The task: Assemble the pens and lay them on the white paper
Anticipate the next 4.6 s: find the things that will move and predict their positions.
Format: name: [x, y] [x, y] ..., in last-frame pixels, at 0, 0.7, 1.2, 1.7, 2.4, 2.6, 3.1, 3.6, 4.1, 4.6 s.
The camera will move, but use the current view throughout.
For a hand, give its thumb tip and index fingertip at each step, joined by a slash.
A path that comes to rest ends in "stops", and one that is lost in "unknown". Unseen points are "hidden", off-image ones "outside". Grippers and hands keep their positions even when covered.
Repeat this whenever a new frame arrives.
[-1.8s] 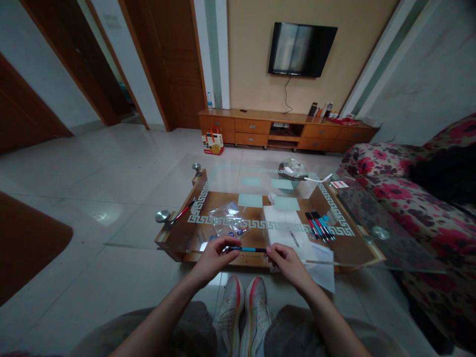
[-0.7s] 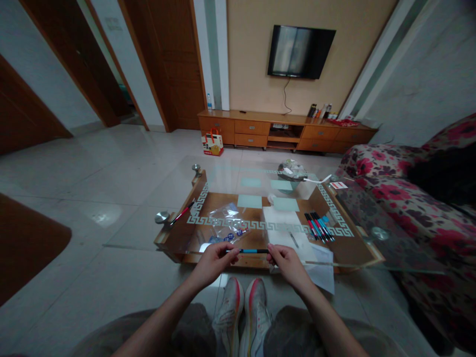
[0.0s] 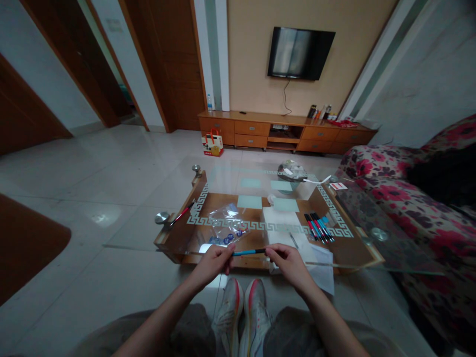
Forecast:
small silver pen tip: hidden hidden hidden hidden [269, 247] [270, 246] [270, 246] [282, 230] stops
left hand: [234, 245]/[233, 268] [240, 253]/[242, 255] [240, 254]/[243, 254] [240, 255]/[243, 256] [242, 262]/[246, 264] [242, 262]/[246, 264] [242, 261]/[245, 263] [241, 258]/[244, 260] stops
right hand: [267, 249]/[264, 251] [268, 247]/[265, 253] [267, 251]/[264, 246] [268, 250]/[265, 246] [269, 248]/[269, 243] [270, 247]/[270, 243] [272, 244]/[270, 243] [284, 233]/[280, 230] [286, 236]/[281, 227] [287, 237]/[282, 227]

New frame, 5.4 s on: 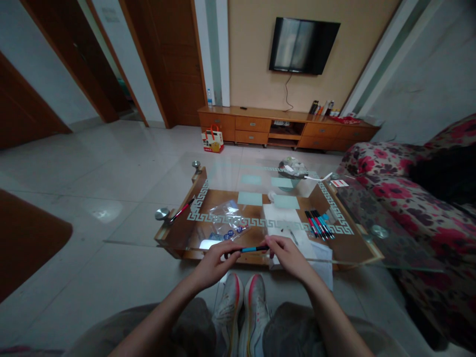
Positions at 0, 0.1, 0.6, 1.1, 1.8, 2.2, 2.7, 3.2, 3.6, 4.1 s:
black pen grip sleeve: [261, 248] [261, 250] hidden hidden hidden hidden [264, 246] [265, 243] [264, 239] [287, 223]
right hand: [266, 237]/[262, 249] [265, 238]/[261, 258] [260, 245]/[263, 266] [260, 246]/[262, 265] [260, 248]/[263, 265] [260, 249]/[263, 261] [262, 248]/[261, 250] [262, 247]/[261, 243] [264, 242]/[261, 235] [289, 225]/[290, 222]

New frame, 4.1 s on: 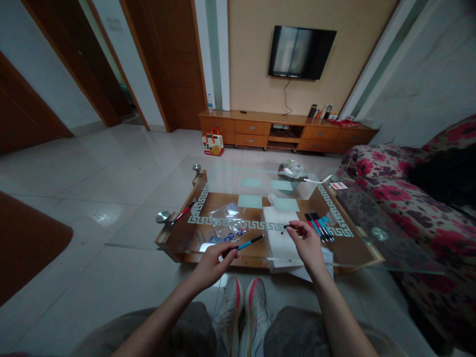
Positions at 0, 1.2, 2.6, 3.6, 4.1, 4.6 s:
black pen grip sleeve: [287, 226] [279, 229] stops
black pen front tube: [257, 239] [257, 238] [257, 252] stops
left hand: [237, 252]/[241, 249] [236, 251]/[240, 248] [238, 254]/[244, 253] [237, 255]/[243, 255] [237, 252]/[238, 261] [239, 255]/[241, 254]
right hand: [289, 227]/[290, 224] [280, 234]/[277, 222] [260, 250]/[263, 264] [259, 252]/[262, 264] [258, 253]/[258, 260] [258, 252]/[257, 253]

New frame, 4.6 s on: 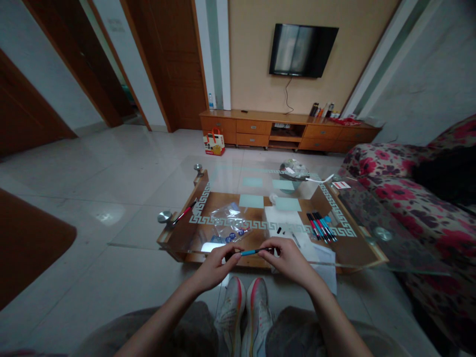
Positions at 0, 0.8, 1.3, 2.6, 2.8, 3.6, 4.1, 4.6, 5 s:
blue pen barrel: [246, 253] [247, 252] [247, 251] [247, 254] [248, 254] [248, 255] [250, 261] stops
left hand: [240, 255]/[243, 254] [240, 256]/[243, 255] [240, 255]/[244, 259] [240, 254]/[239, 265] [241, 255]/[238, 267] [242, 258]/[245, 262] [250, 268]/[250, 268] [251, 271]/[257, 265] [252, 273]/[257, 267]
right hand: [260, 252]/[259, 253] [260, 250]/[261, 255] [261, 251]/[260, 248] [260, 251]/[261, 258] [260, 252]/[261, 253] [263, 248]/[260, 244] [261, 250]/[260, 238] [264, 251]/[263, 245] [271, 246]/[270, 241]

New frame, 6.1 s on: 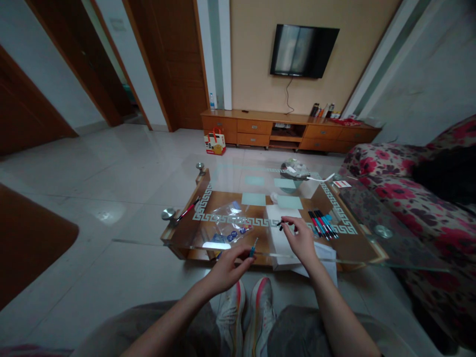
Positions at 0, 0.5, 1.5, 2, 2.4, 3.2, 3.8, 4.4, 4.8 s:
thin white pen refill: [256, 242] [256, 242] [256, 239] [265, 248] [263, 251] [261, 252] [258, 247] stops
right hand: [286, 224]/[283, 219] [280, 226]/[276, 219] [284, 228]/[281, 219] [271, 246]/[271, 238] [268, 248]/[268, 244] [269, 247]/[269, 243] [286, 236]/[283, 236] [289, 235]/[286, 235] [285, 232]/[282, 232]

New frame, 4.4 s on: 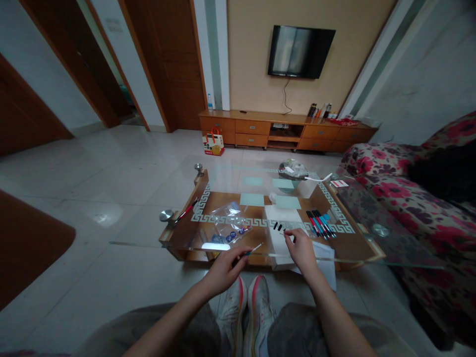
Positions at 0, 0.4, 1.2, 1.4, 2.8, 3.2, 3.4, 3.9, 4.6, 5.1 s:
blue pen barrel: [245, 255] [245, 255] hidden hidden [250, 253] [245, 248] [241, 244] [234, 237] [238, 238] [243, 237]
thin white pen refill: [256, 248] [256, 248] [265, 255] [274, 239] hidden hidden hidden hidden hidden hidden
left hand: [246, 259]/[253, 249] [245, 259]/[253, 249] [245, 262]/[256, 255] [242, 257]/[252, 249] [238, 255]/[252, 250] [239, 266]/[254, 263] [237, 263]/[251, 258] [239, 242]/[238, 234] [241, 242]/[240, 232] [247, 242]/[245, 233]
right hand: [287, 235]/[284, 235] [283, 232]/[280, 232] [279, 254]/[278, 259] [291, 242]/[289, 245] [258, 250]/[254, 249] [254, 257]/[251, 254] [255, 257]/[252, 251] [258, 264]/[257, 245] [280, 244]/[286, 235] [298, 232]/[308, 228]

